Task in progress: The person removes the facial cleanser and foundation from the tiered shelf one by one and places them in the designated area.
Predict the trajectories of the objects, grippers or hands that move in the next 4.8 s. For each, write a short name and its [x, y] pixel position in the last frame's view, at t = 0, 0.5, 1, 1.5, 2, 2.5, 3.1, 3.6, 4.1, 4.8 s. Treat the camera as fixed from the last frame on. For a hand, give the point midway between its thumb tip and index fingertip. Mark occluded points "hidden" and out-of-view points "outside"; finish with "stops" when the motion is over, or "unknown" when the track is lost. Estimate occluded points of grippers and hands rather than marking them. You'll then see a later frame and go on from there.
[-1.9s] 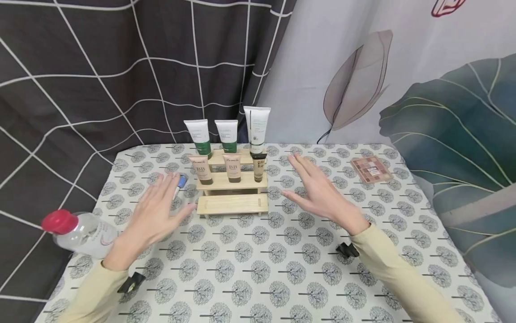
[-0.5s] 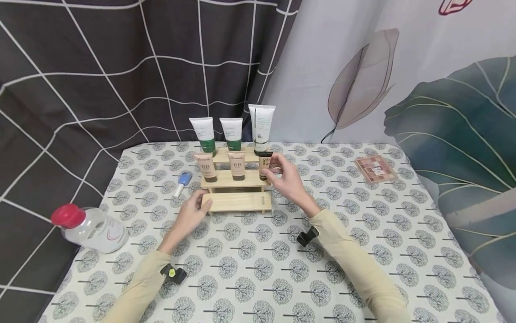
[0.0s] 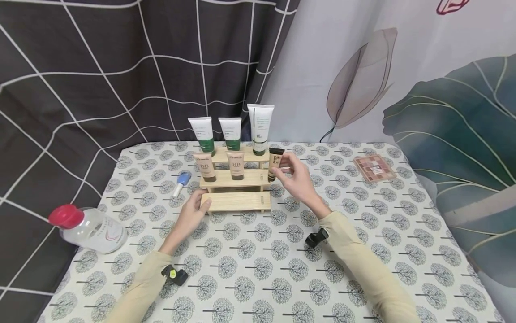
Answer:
small gold foundation tube with black cap: [274, 164] [284, 169] [284, 181] [283, 193] [281, 197] [283, 200] stops
right hand: [277, 166] [288, 170] [288, 181] [285, 190] [285, 195] [288, 194] [282, 175] [265, 162] [246, 160] [242, 164]

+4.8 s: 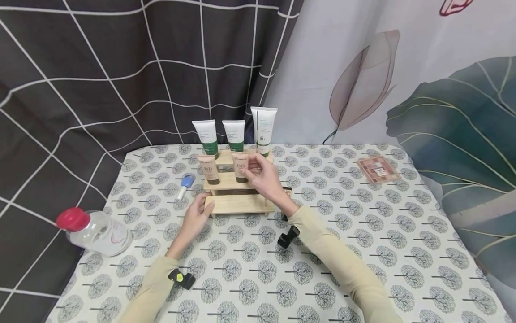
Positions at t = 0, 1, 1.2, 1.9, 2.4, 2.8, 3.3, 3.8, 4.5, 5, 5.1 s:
beige BB cream tube: [241, 168] [271, 159] [278, 158] [303, 167] [313, 177] [312, 192] [310, 200] [311, 204] stops
right hand: [246, 167] [275, 158] [283, 158] [308, 166] [316, 177] [316, 190] [313, 200] [316, 199] [314, 180] [280, 169] [273, 167]

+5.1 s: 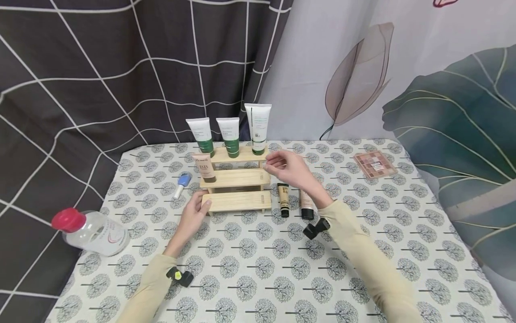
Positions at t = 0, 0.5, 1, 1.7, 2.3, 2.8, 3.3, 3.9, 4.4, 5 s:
beige BB cream tube: [206, 168] [206, 168] [205, 167] [210, 167] [225, 164] [242, 163] [264, 163] [301, 167] [327, 178] [331, 198]
right hand: [268, 165] [230, 166] [208, 166] [214, 166] [229, 163] [246, 163] [268, 162] [306, 165] [336, 176] [339, 194]

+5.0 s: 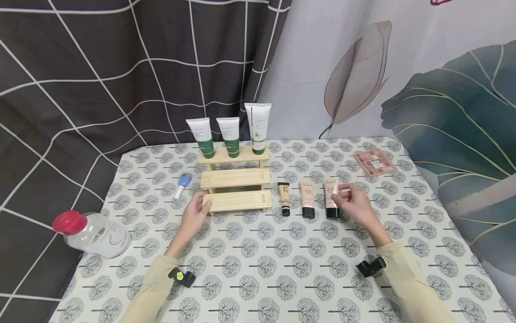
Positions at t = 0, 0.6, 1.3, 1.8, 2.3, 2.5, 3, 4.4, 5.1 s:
beige BB cream tube: [331, 196] [333, 201] [335, 209] stops
tall white cleanser tube with green cap: [258, 127] [258, 127] [258, 127] [258, 127] [258, 127] [258, 127] [258, 128] [286, 123] [292, 133]
right hand: [339, 193] [339, 196] [326, 177] [307, 154] [277, 135] [267, 133] [260, 133] [286, 128] [294, 137]

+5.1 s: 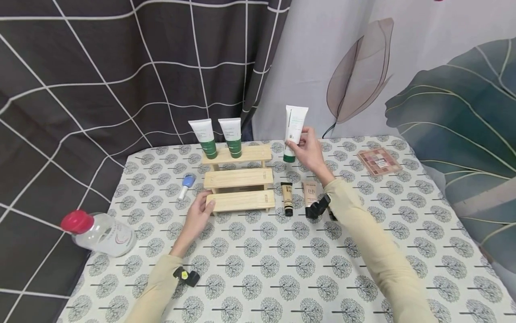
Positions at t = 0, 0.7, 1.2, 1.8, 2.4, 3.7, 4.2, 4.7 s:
tall white cleanser tube with green cap: [293, 133] [285, 149] [283, 155] [284, 160] [287, 161] [289, 164] stops
right hand: [296, 137] [289, 150] [286, 156] [289, 162] [293, 162] [260, 138] [240, 143] [238, 145]

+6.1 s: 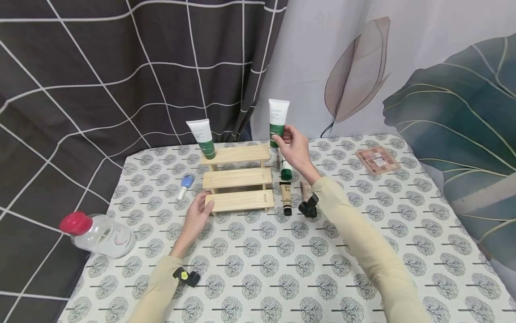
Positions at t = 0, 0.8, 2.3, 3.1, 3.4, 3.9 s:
white and green cleanser tube: [277, 123] [302, 133] [306, 157] [307, 161] [306, 166] [306, 166]
right hand: [279, 133] [306, 141] [310, 166] [314, 157] [307, 144] [287, 136]

